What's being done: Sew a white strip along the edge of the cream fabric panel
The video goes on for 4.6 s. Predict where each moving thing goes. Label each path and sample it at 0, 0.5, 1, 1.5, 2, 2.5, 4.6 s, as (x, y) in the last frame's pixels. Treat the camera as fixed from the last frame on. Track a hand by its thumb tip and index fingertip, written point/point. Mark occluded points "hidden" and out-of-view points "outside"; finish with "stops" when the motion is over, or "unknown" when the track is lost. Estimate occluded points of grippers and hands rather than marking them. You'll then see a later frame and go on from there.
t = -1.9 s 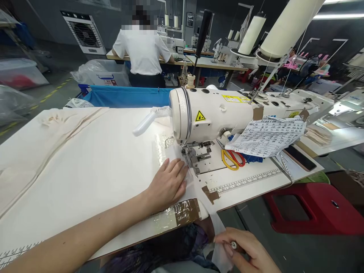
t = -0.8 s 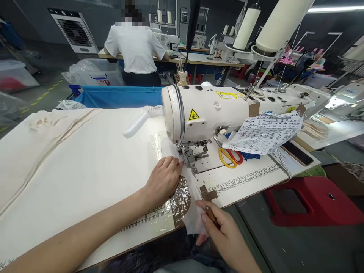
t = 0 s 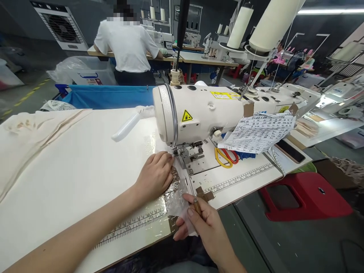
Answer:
wooden-handled awl: (197, 205) (196, 210) (205, 216) (201, 226) (193, 199) (186, 174) (212, 238)
sheer cream fabric panel: (181, 197) (180, 199) (187, 196) (182, 206) (182, 193) (182, 190) (198, 227)
left hand: (172, 169)/(175, 158) (175, 180)/(182, 170) (176, 179)/(181, 168) (173, 167)/(178, 165) (173, 162)/(174, 163) (174, 161)/(175, 162) (169, 176)/(179, 166)
right hand: (189, 206)/(182, 196) (188, 212)/(180, 203) (196, 215)/(187, 209) (195, 233)/(174, 219) (194, 202)/(188, 190) (190, 179)/(184, 172) (210, 240)/(201, 237)

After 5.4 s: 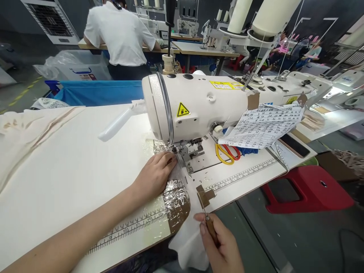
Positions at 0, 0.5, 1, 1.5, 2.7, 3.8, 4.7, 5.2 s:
wooden-handled awl: (209, 222) (202, 211) (195, 196) (190, 187) (192, 182) (184, 170) (182, 169) (190, 177)
sheer cream fabric panel: (192, 224) (186, 215) (181, 207) (177, 203) (174, 180) (171, 175) (170, 176) (174, 184)
left hand: (168, 167)/(177, 159) (168, 165)/(177, 161) (167, 166)/(176, 162) (170, 170)/(177, 166) (170, 155)/(172, 157) (170, 155)/(172, 157) (171, 154)/(169, 157) (166, 161)/(176, 161)
right hand: (202, 223)/(194, 219) (196, 211)/(188, 205) (192, 198)/(183, 190) (187, 190)/(180, 185) (192, 184)/(188, 178) (187, 175)/(183, 167) (185, 176)/(183, 167) (192, 185)/(189, 172)

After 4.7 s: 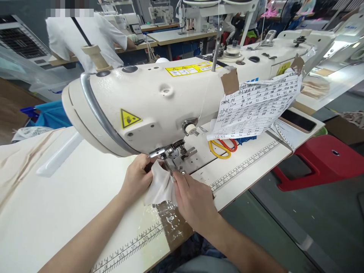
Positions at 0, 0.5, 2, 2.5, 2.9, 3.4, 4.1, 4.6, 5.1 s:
wooden-handled awl: (172, 176) (182, 184) (189, 206) (182, 204) (178, 195) (179, 201) (206, 198) (206, 197) (209, 196)
sheer cream fabric panel: (160, 186) (163, 196) (171, 217) (169, 211) (161, 203) (153, 201) (142, 171) (140, 170) (136, 166)
left hand: (158, 162)/(158, 165) (153, 171)/(165, 168) (167, 188)/(170, 169) (167, 193)/(172, 175) (162, 184)/(167, 168) (156, 180)/(164, 166) (169, 190)/(172, 174) stops
right hand: (178, 183)/(174, 173) (184, 192)/(180, 178) (197, 210)/(186, 203) (190, 205)/(180, 202) (185, 196)/(175, 194) (181, 201)/(172, 195) (200, 195)/(193, 190) (200, 194)/(194, 190) (202, 195)/(196, 186)

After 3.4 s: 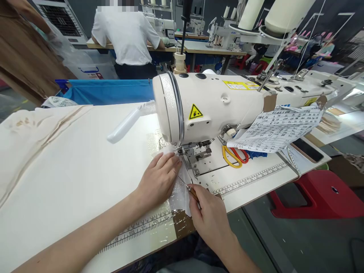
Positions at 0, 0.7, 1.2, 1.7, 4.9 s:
wooden-handled awl: (193, 194) (218, 197) (218, 197) (221, 196) (164, 205)
sheer cream fabric panel: (180, 186) (171, 159) (170, 157) (168, 153) (144, 146)
left hand: (174, 171)/(182, 161) (184, 183)/(187, 170) (184, 184)/(188, 170) (184, 184)/(187, 170) outside
right hand: (195, 195)/(187, 188) (213, 193)/(206, 188) (214, 193)/(206, 188) (215, 193)/(209, 185) (147, 212)/(155, 202)

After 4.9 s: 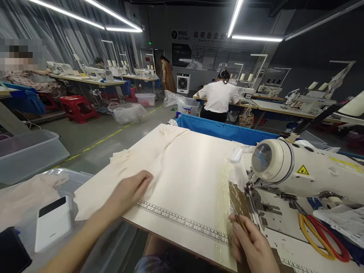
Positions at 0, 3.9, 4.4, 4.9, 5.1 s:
wooden-handled awl: (241, 224) hidden hidden outside (309, 259)
sheer cream fabric panel: hidden (267, 248) (261, 237) (234, 218) (219, 194)
narrow white strip: (266, 256) (266, 256) (266, 256) (266, 256) (238, 185)
left hand: (149, 178)/(150, 182) (255, 222)/(252, 206) (253, 226)/(248, 201) (225, 193)/(226, 200) (207, 219)/(208, 225)

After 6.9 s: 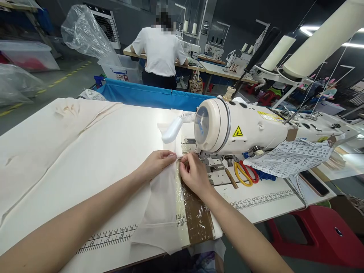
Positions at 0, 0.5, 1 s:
right hand: (182, 163)/(182, 164) (184, 165)/(179, 168) (189, 170)/(180, 174)

